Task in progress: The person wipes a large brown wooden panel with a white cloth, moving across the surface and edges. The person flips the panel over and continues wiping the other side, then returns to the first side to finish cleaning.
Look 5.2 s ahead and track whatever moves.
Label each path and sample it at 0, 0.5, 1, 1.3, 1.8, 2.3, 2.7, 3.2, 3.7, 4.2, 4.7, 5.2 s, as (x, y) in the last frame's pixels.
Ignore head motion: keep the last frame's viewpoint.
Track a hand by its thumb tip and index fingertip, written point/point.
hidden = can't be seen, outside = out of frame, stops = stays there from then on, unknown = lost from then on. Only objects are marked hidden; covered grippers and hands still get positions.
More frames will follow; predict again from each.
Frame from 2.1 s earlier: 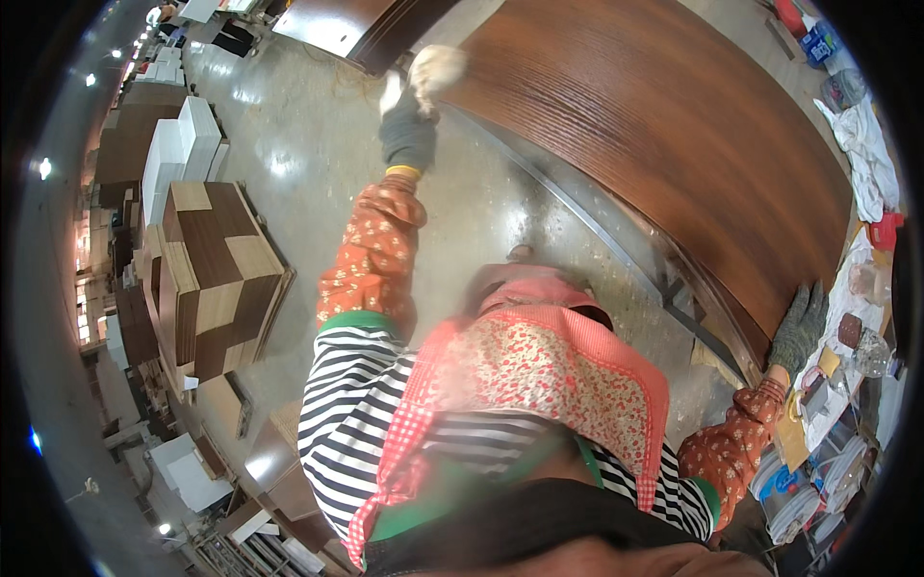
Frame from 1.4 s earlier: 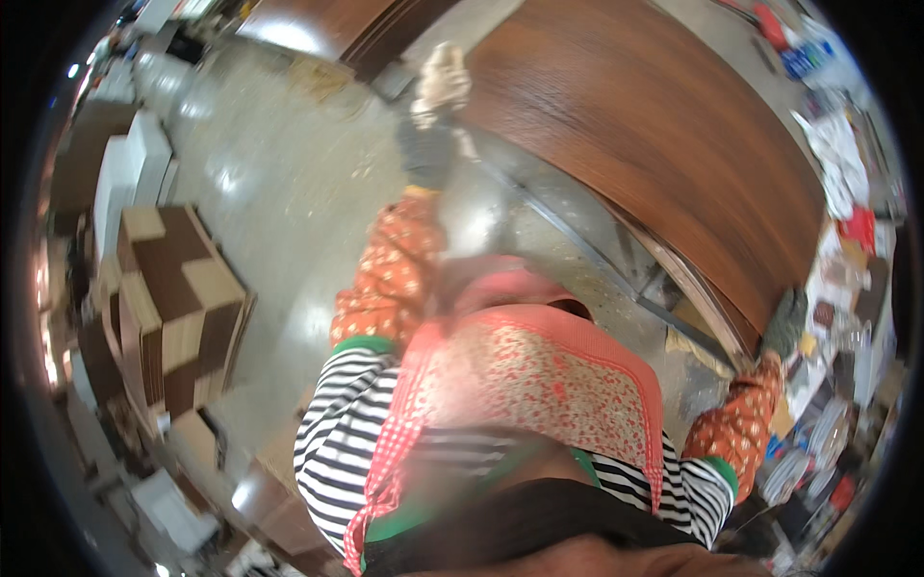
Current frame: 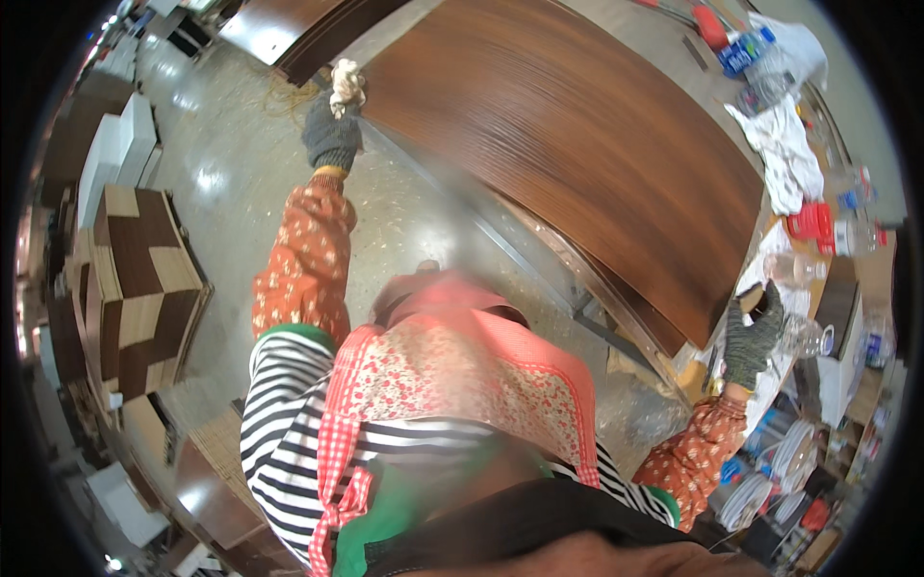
white cloth: (346, 87) (354, 213) (323, 215) (321, 181) (369, 97) (417, 114) (431, 127) (439, 132) (581, 177) (620, 244) (586, 238) (545, 200)
large brown wooden panel: (585, 151) (528, 88) (528, 88) (528, 88) (528, 88) (581, 147) (578, 166) (579, 160) (623, 188) (578, 126) (578, 113) (606, 127)
left hand: (355, 96)/(342, 97) (340, 207)/(336, 204) (313, 217)/(309, 212) (315, 192)/(311, 185) (381, 100)/(374, 84) (432, 130)/(423, 105) (441, 169)/(441, 127) (439, 167)/(446, 130) (547, 189)/(557, 148) (500, 136)/(534, 116) (497, 128)/(527, 120) (490, 138)/(518, 129)
right hand: (739, 300)/(764, 285) (421, 146)/(409, 107) (367, 120)/(363, 109) (362, 118)/(356, 108) (635, 177)/(661, 153) (729, 290)/(756, 283) (710, 279)/(737, 264) (710, 279)/(735, 267) (664, 253)/(717, 242) (639, 247)/(669, 243) (595, 232)/(627, 240) (551, 201)/(575, 201)

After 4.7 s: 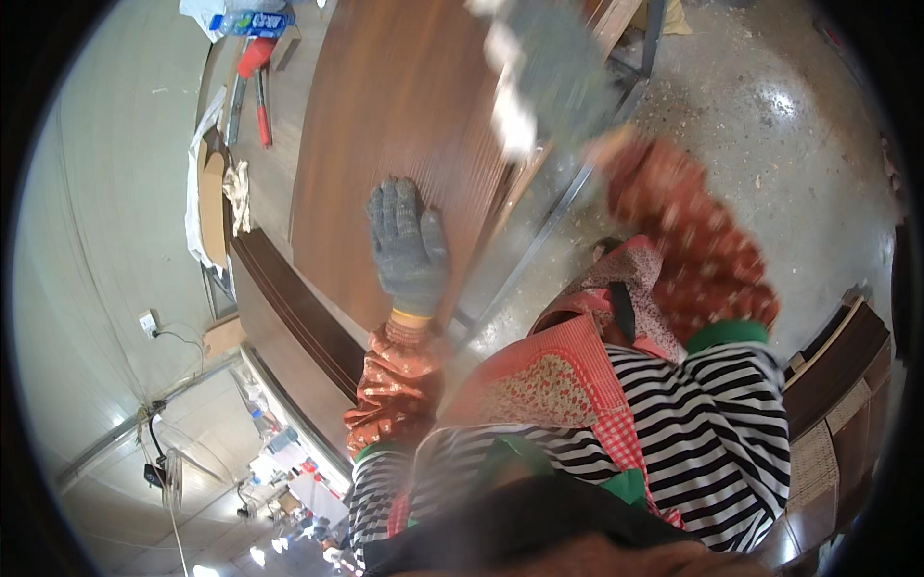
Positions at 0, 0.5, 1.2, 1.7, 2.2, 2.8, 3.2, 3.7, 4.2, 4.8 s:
white cloth: (508, 87) (485, 145) hidden outside outside outside outside outside (396, 294) (426, 301)
large brown wooden panel: (397, 130) (403, 96) (441, 130) (441, 130) (441, 130) (441, 130) (459, 126) (466, 141) (454, 118) (456, 114)
left hand: (426, 213)/(407, 185) (438, 218)/(420, 192) (447, 218)/(421, 195) (423, 196)/(394, 196) outside (432, 141)/(361, 125) (463, 315)/(408, 297) (421, 357)/(378, 340) (369, 289)/(347, 272) (373, 290)/(359, 266)
right hand: (496, 79)/(485, 38) (486, 137)/(472, 111) unknown

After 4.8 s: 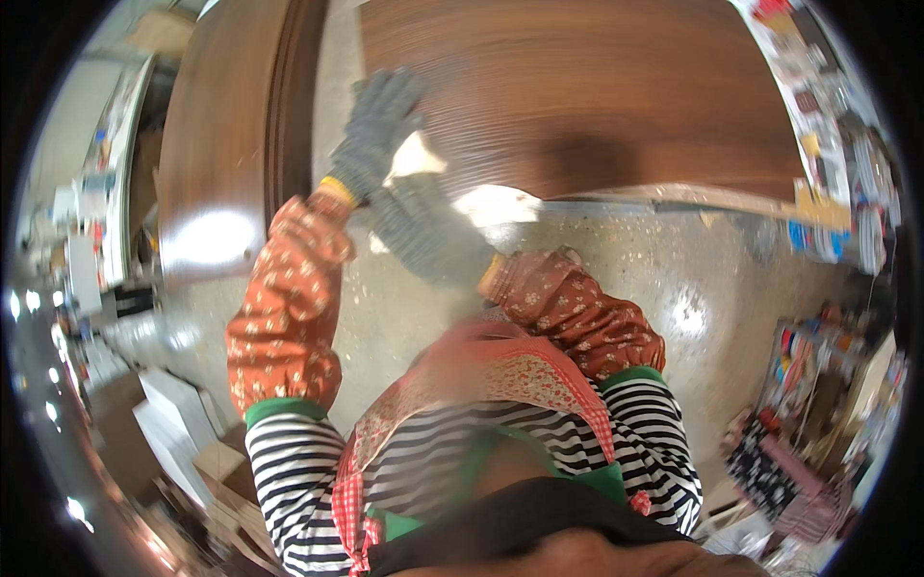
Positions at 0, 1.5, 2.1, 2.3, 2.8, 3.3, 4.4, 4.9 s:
white cloth: (455, 188) (857, 127) hidden hidden hidden hidden hidden hidden
large brown wooden panel: (577, 94) (586, 45) outside outside outside outside outside outside
left hand: (408, 123)/(430, 92) (379, 270)/(412, 77) unknown

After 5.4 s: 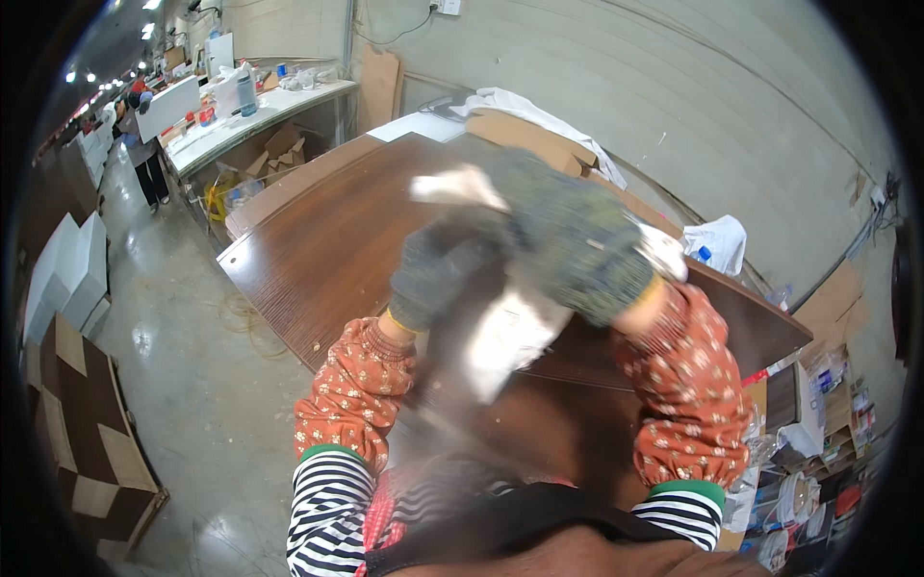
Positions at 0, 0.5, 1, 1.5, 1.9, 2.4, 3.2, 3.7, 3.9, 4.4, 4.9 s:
white cloth: (517, 310) (518, 304) (656, 304) (719, 336) (761, 362) (801, 312) (786, 314) (771, 325) (769, 321) (752, 305) (755, 309)
large brown wooden panel: (592, 325) (596, 321) (605, 322) (665, 330) (681, 326) (683, 328) (668, 334) (654, 331) (648, 327) (635, 314) (627, 313)
left hand: (478, 249)/(479, 220) (472, 259)/(463, 229) (438, 243)/(433, 211) (582, 227)/(573, 193) (614, 242)/(600, 221) (632, 248)/(606, 230) (653, 269)/(623, 243) (558, 264)/(535, 210) (539, 265)/(510, 205) (537, 262)/(510, 203) (536, 244)/(508, 191)
right hand: (501, 224)/(492, 161) (500, 218)/(501, 175) (624, 267)/(633, 220) (711, 291)/(718, 263) (789, 316)/(792, 296) (802, 333)/(815, 308) (773, 313)/(783, 296) (735, 328)/(758, 289) (735, 330)/(759, 290) (712, 322)/(738, 275) (665, 306)/(682, 261)

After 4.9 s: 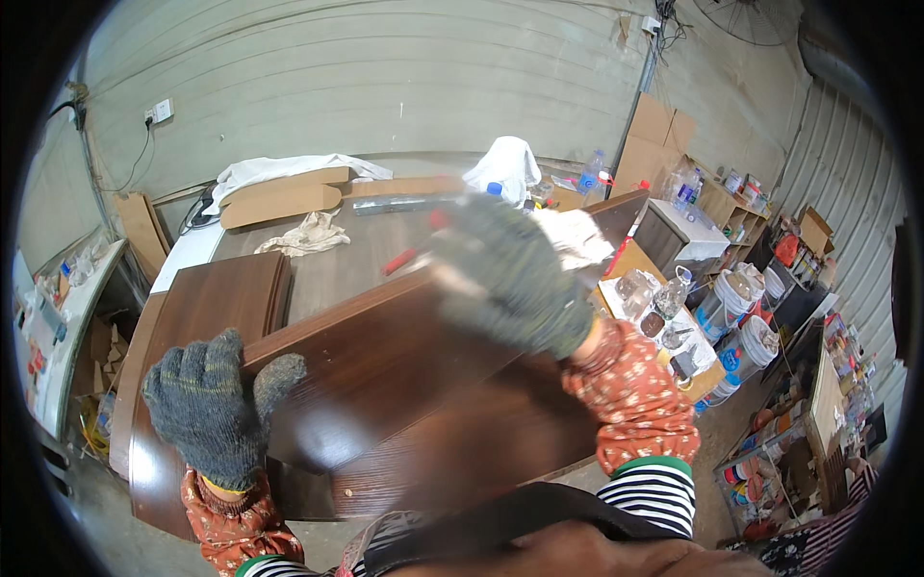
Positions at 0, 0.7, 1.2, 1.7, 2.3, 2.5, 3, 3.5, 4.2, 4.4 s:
white cloth: (560, 239) (626, 331) (597, 383) (579, 380) (591, 365) (599, 356) (561, 216) (512, 239) (496, 246) (671, 212)
large brown wooden panel: (419, 353) (460, 323) (446, 309) (435, 315) (438, 324) (446, 320) (439, 329) (447, 340) (461, 329) (459, 307)
left hand: (286, 363)/(226, 340) (231, 338)/(199, 316) (179, 322)/(168, 319) (171, 320)/(160, 322) (174, 320)/(163, 319) (189, 321)/(177, 318) (247, 333)/(213, 328) (276, 340)/(238, 331) (231, 335)/(217, 330) (187, 330)/(180, 327)
right hand: (457, 310)/(442, 255) (661, 298)/(659, 308) (620, 362)/(604, 354) (612, 351)/(577, 345) (606, 359)/(593, 346) (627, 334)/(615, 322) (557, 230)/(559, 192) (504, 274)/(489, 228) (497, 255)/(471, 221) (667, 203)/(664, 188)

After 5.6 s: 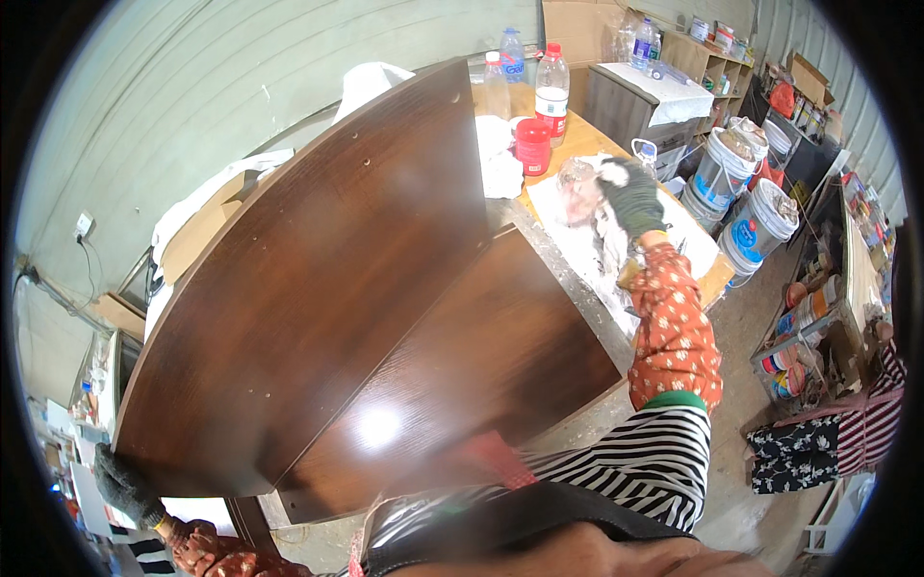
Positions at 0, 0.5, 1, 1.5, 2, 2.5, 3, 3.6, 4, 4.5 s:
white cloth: (614, 216) (663, 272) (594, 199) (416, 109) (158, 379) (166, 393) (143, 451) (142, 453) (281, 261) (176, 386)
large brown wooden panel: (318, 288) (316, 289) (323, 294) (286, 321) (238, 418) (210, 450) (226, 445) (232, 435) (258, 384) (238, 435)
clear plastic bottle: (580, 190) (704, 171) (573, 191) (541, 228) (377, 410) stops
left hand: (109, 458)/(96, 440) (106, 459)/(92, 441) (116, 463)/(109, 448) (117, 459)/(113, 448) (122, 455)/(121, 448) (133, 451)/(127, 443) (186, 475)/(163, 447) (184, 459)/(166, 436) (188, 459)/(165, 446) (140, 445)/(129, 437)
right hand: (598, 176)/(606, 160) (673, 232)/(675, 220) (586, 173)/(587, 159) (398, 109)/(389, 52) (154, 484)/(130, 437) (175, 421)/(144, 385) (160, 481)/(125, 435) (159, 484)/(138, 456) (245, 253)/(244, 233) (177, 424)/(155, 382)

